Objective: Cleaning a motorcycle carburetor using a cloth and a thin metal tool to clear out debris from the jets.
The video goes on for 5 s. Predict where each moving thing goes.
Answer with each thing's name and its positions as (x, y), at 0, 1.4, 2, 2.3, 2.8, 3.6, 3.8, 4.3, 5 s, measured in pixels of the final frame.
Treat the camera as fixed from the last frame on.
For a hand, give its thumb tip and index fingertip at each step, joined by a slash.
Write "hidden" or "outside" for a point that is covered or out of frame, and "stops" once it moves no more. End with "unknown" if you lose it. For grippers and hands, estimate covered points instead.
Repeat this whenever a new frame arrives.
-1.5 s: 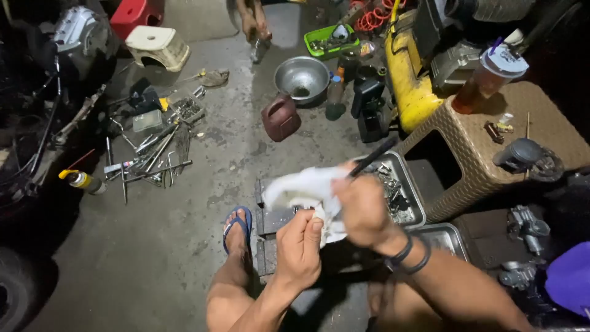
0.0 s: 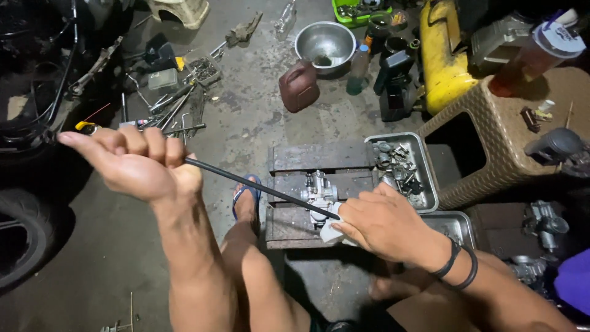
black rubber hose: (230, 176) (406, 164) (370, 155) (422, 161) (385, 145) (292, 112) (306, 116) (327, 123) (280, 125)
white cloth: (336, 231) (420, 136) (422, 160) (483, 116) (478, 103) (510, 77) (396, 157) (384, 157) (342, 158)
left hand: (64, 145)/(122, 163) (388, 197)/(387, 212) (334, 172)/(332, 190) (392, 189)/(380, 202) (359, 170)/(348, 189) (292, 163)/(311, 157) (298, 161)/(315, 155) (343, 174)/(325, 151) (306, 163)/(300, 155)
right hand: (334, 227)/(356, 224) (469, 127)/(443, 125) (439, 142)/(443, 131) (528, 86)/(506, 109) (531, 70)/(510, 81) outside (394, 152)/(387, 136) (348, 164)/(349, 145) (377, 140)/(367, 122)

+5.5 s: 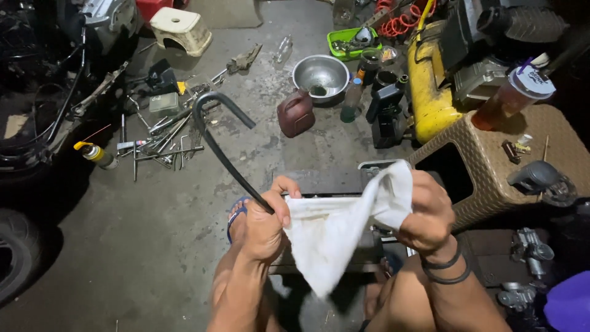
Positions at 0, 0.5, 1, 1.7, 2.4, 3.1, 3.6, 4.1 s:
black rubber hose: (221, 157) (237, 146) (306, 173) (354, 211) (346, 207) (351, 210) (328, 181) (341, 204)
white cloth: (336, 221) (319, 206) (344, 185) (364, 179) (472, 139) (379, 160) (446, 124) (358, 159)
left hand: (298, 208)/(286, 226) (294, 184)/(290, 200) (306, 190)/(316, 193) (352, 228)/(336, 238) (332, 230)/(316, 242) (350, 228)/(330, 237) (321, 205)/(320, 218) (342, 214)/(339, 200)
right hand: (380, 216)/(376, 217) (343, 209)/(330, 169) (381, 173)/(351, 168) (385, 166)/(378, 178) (428, 141)/(421, 140) (395, 143)/(376, 151) (436, 132)/(419, 131) (385, 148)/(366, 142)

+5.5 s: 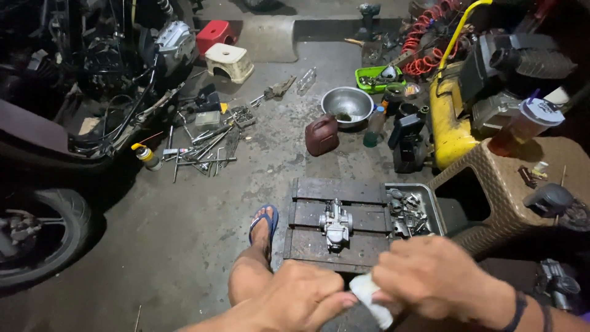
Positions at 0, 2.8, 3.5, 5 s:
black rubber hose: hidden (351, 171) (376, 204) (413, 213)
white cloth: (371, 297) (396, 198) (426, 192) (473, 161)
left hand: (352, 301)/(320, 302) (282, 213)/(251, 214) (352, 212)/(327, 213) (390, 238)/(374, 248)
right hand: (371, 302)/(396, 283) (412, 188)/(412, 204) (429, 205)/(450, 203) (488, 152)/(478, 158)

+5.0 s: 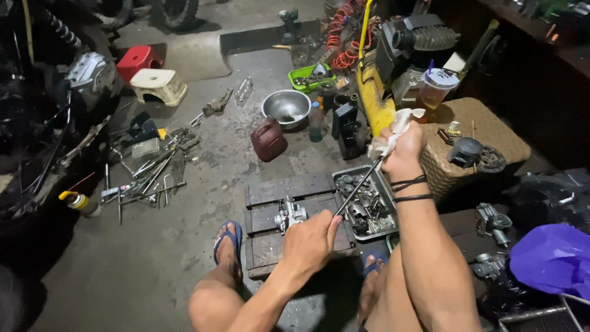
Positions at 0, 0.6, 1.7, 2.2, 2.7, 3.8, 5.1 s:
black rubber hose: (355, 191) (270, 149) (292, 166) (271, 150) (263, 217) hidden (309, 205)
white cloth: (395, 132) (342, 156) (407, 137) (286, 189) (314, 235) (303, 208) (322, 204)
silver carburetor: (290, 216) (290, 216) (290, 216) (290, 216) (290, 216) hidden (296, 203)
left hand: (338, 219)/(327, 233) (278, 187)/(288, 190) (286, 184)/(292, 178) (276, 180)/(281, 177) (184, 188)/(203, 197) (263, 175)/(270, 156) (307, 225)/(287, 191)
right hand: (405, 121)/(397, 128) (380, 120)/(362, 117) (421, 113)/(403, 118) (285, 194)/(284, 195) (318, 235)/(322, 230) (296, 192)/(299, 186) (321, 199)/(317, 184)

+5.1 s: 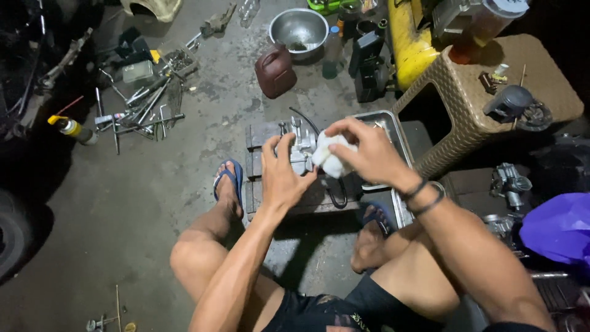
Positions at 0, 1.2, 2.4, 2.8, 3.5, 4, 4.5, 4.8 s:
white cloth: (332, 154) (325, 146) (341, 167) (337, 159) (324, 170) (330, 165) (336, 161) (335, 158)
silver carburetor: (301, 149) (293, 132) (310, 139) (306, 127) (286, 141) (291, 134) (304, 133) (303, 134)
left hand: (311, 174)/(292, 135) (309, 155)/(296, 146) (323, 156)/(315, 158) (319, 147)/(310, 146) (302, 150)/(297, 151) (304, 146)/(301, 151) (314, 146)/(311, 146) (314, 148)/(312, 149)
right hand: (330, 148)/(328, 130) (317, 143)/(317, 140) (336, 159)/(331, 153) (334, 154)/(333, 147) (323, 159)/(323, 155) (327, 157)/(327, 152) (335, 154)/(336, 146) (334, 153)/(334, 146)

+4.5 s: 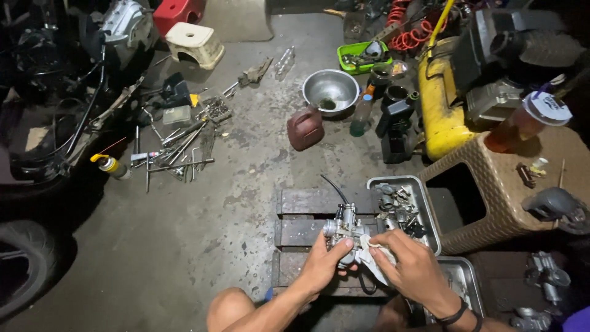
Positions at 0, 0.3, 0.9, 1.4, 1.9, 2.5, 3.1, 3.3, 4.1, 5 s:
white cloth: (372, 259) (373, 256) (372, 254) (372, 256) (371, 256) (370, 256) (384, 235) (372, 262) (363, 258) (390, 278)
silver carburetor: (344, 232) (343, 233) (341, 235) (342, 234) (341, 235) (342, 235) (344, 234) (343, 234) (341, 240) (355, 270)
left hand: (351, 239)/(345, 231) (351, 241)/(345, 235) (350, 241)/(343, 234) (350, 241)/(345, 235) (351, 244)/(346, 236) (353, 244)/(347, 238) (342, 241)/(346, 235) (341, 241)/(348, 235) (335, 240)/(339, 243) (348, 260)/(357, 253)
right hand: (372, 251)/(373, 242) (372, 251)/(372, 242) (369, 249)/(369, 241) (370, 249)/(370, 241) (370, 249)/(370, 242) (369, 249)/(369, 242) (386, 233)/(384, 223) (369, 246)/(362, 238) (355, 259)/(366, 255) (371, 247)/(362, 263)

